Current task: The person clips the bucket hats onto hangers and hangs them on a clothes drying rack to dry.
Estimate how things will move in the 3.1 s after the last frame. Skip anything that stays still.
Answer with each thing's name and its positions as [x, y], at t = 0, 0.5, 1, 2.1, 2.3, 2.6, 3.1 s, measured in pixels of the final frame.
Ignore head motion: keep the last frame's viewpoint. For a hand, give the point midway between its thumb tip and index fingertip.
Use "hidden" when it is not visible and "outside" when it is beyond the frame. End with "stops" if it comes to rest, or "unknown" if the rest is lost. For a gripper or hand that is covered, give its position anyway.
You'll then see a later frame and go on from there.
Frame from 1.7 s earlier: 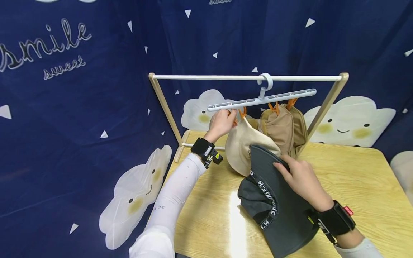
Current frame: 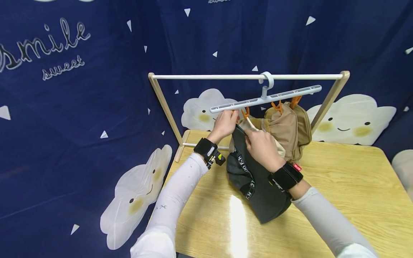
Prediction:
dark gray bucket hat: [253, 176] [254, 178] [251, 180] [244, 176] [237, 176] [226, 176] [216, 169]
white hanger with orange clips: [265, 99] [264, 99] [265, 99] [265, 99] [265, 99] [264, 99] [256, 98]
left hand: [239, 114] [239, 115] [240, 116] [236, 117] [236, 116] [236, 114] [230, 112]
right hand: [249, 137] [248, 135] [244, 131] [236, 131] [233, 133] [231, 138] [222, 144]

